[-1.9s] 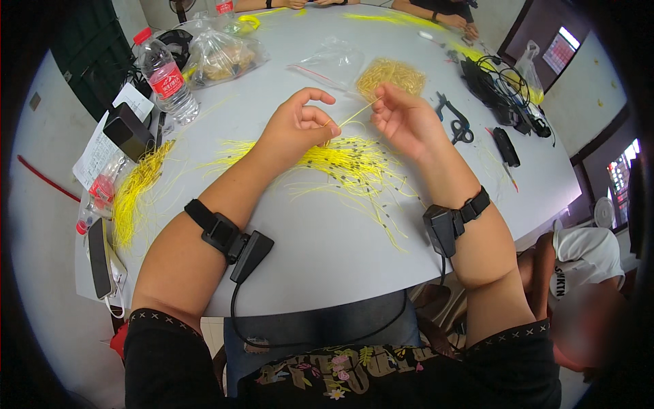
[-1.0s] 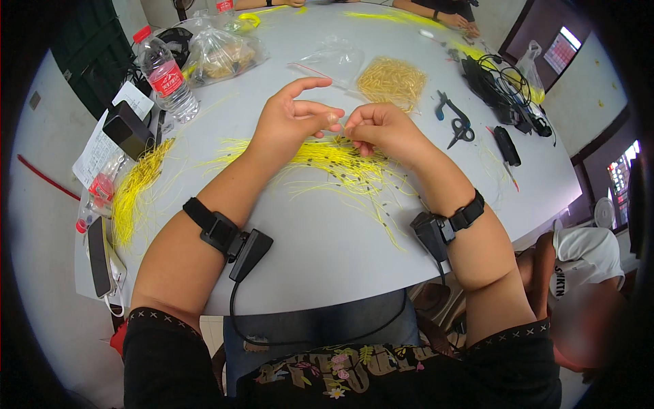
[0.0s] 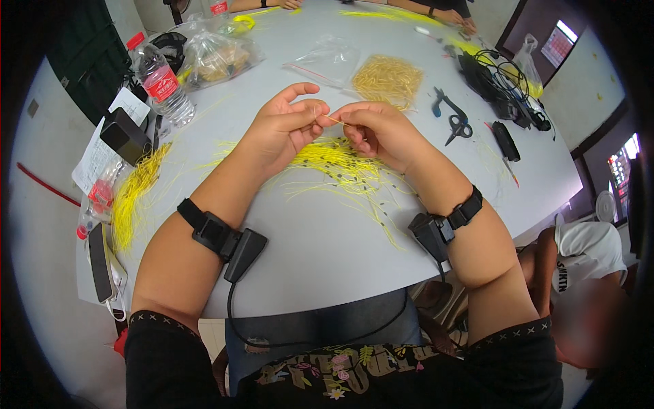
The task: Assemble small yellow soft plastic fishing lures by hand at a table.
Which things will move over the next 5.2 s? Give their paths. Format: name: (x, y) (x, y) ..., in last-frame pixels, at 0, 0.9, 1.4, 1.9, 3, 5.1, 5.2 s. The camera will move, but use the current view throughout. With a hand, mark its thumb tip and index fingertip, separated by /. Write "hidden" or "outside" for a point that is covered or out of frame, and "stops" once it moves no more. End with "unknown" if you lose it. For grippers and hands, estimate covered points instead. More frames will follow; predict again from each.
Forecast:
thin yellow strand with dark bead: (333, 120) (329, 119) (329, 116) (331, 107) (329, 99) stops
tan rubber band: (335, 121) (329, 119) (328, 117) (339, 109) (350, 113) (344, 118) (344, 118)
left hand: (318, 109)/(318, 90) (311, 105)/(315, 90) (319, 109)/(319, 95) (312, 102)/(308, 91) (299, 92)/(316, 83) (328, 101)/(334, 112) (329, 104)/(335, 114)
right hand: (345, 119)/(334, 124) (340, 121)/(328, 122) (338, 125)/(336, 123) (347, 110)/(347, 112) (354, 104)/(350, 105) (344, 114)/(346, 119) (344, 114)/(347, 119)

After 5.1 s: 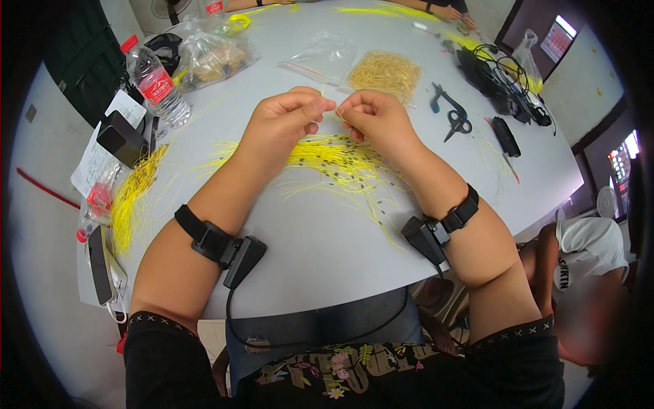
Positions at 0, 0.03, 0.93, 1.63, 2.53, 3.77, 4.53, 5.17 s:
thin yellow strand with dark bead: (329, 102) (326, 99) (338, 128) (329, 115) (325, 123) (323, 114) (304, 109) (305, 110)
tan rubber band: (340, 116) (341, 116) (342, 121) (333, 113) hidden hidden (331, 126) (331, 129)
left hand: (323, 99)/(329, 110) (324, 102)/(330, 112) (339, 135)/(338, 144) (329, 123)/(324, 134) (324, 117)/(328, 115) (314, 105)/(319, 106) (269, 76)/(274, 77) (253, 73)/(256, 70)
right hand: (341, 112)/(343, 116) (341, 112)/(343, 116) (343, 114)/(341, 115) (340, 115)/(337, 116) (329, 125)/(328, 125) (335, 121)/(330, 113) (334, 134)/(333, 127) (336, 135)/(333, 127)

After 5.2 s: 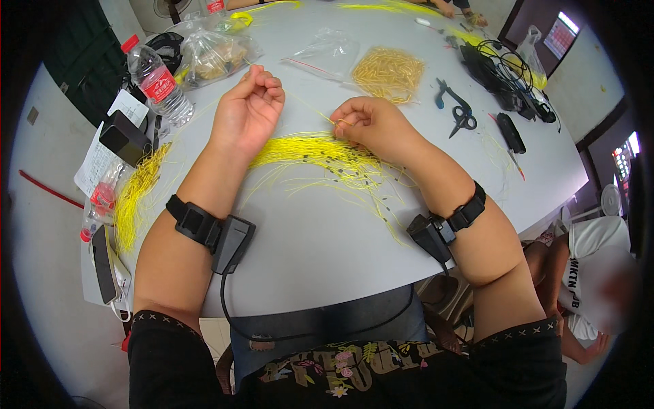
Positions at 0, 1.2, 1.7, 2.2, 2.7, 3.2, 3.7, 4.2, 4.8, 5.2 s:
thin yellow strand with dark bead: (308, 106) (325, 100) (307, 99) (305, 102) (307, 103) (306, 105) (300, 101) (299, 101) (303, 107) (332, 118)
tan rubber band: (334, 126) (359, 101) (352, 105) (350, 112) (348, 120) (346, 127) (345, 110) (340, 112) (333, 114) (341, 117)
left hand: (254, 70)/(258, 67) (274, 72)/(276, 80) unknown
right hand: (339, 132)/(336, 124) (357, 113)/(355, 104) (342, 113)/(338, 109) (340, 115)/(338, 118) (341, 116)/(342, 120) (341, 118)/(342, 121) (342, 118)/(340, 116) (348, 120)/(345, 110) (340, 118)/(338, 119) (339, 120)/(337, 125)

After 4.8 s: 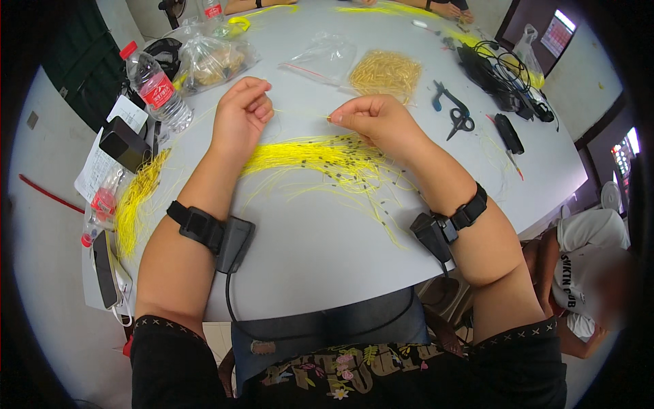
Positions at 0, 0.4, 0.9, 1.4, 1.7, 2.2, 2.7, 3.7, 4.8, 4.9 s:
thin yellow strand with dark bead: (300, 113) (329, 124) (321, 114) (313, 114) (312, 109) (313, 102) (324, 113) (332, 117) (318, 118) (316, 116)
tan rubber band: (330, 120) (338, 122) (346, 125) (337, 127) (345, 127) (353, 110) (361, 94) (335, 114) (310, 100) (305, 97)
left hand: (260, 83)/(264, 89) (321, 122)/(292, 129) (297, 103)/(266, 117) (295, 102)/(265, 116) (290, 99)/(262, 115) (285, 96)/(260, 115) (310, 120)/(282, 131) (325, 121)/(329, 121) (299, 97)/(307, 98) (296, 94)/(303, 97)
right hand: (337, 124)/(335, 124) (336, 126)/(334, 130) (344, 123)/(342, 126) (341, 123)/(339, 129) (343, 120)/(339, 125) (341, 121)/(341, 120) (353, 96)/(354, 95) (331, 122)/(342, 119) (329, 135)/(338, 139) (330, 136)/(338, 139)

